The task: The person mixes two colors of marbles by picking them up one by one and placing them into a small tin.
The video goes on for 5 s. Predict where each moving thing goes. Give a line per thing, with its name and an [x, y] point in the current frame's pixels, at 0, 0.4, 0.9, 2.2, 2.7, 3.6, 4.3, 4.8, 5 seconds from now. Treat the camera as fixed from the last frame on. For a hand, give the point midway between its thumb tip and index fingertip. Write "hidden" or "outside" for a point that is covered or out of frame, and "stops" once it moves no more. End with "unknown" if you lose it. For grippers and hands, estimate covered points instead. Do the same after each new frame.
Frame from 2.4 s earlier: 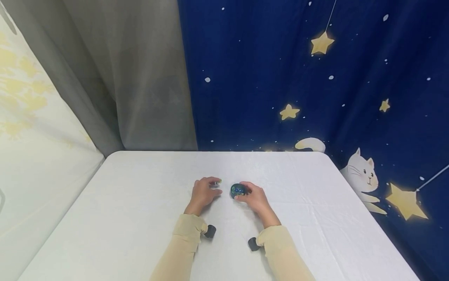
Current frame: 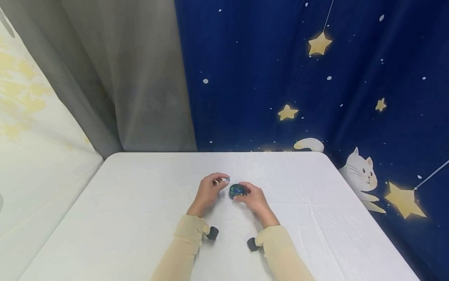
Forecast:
left hand: [224, 180] [225, 178] [228, 179] [221, 184] [221, 188] [220, 189] [218, 184] [217, 181] [216, 179]

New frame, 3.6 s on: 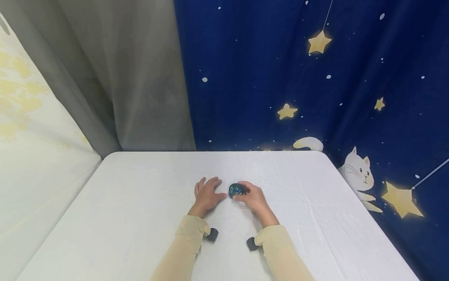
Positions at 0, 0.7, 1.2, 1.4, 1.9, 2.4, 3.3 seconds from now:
clear yellow-tinted marble: hidden hidden hidden [218, 179] [221, 177] [224, 176] [228, 176]
left hand: [219, 188] [217, 183] [216, 180] [215, 178] [218, 177] [220, 176] [226, 176]

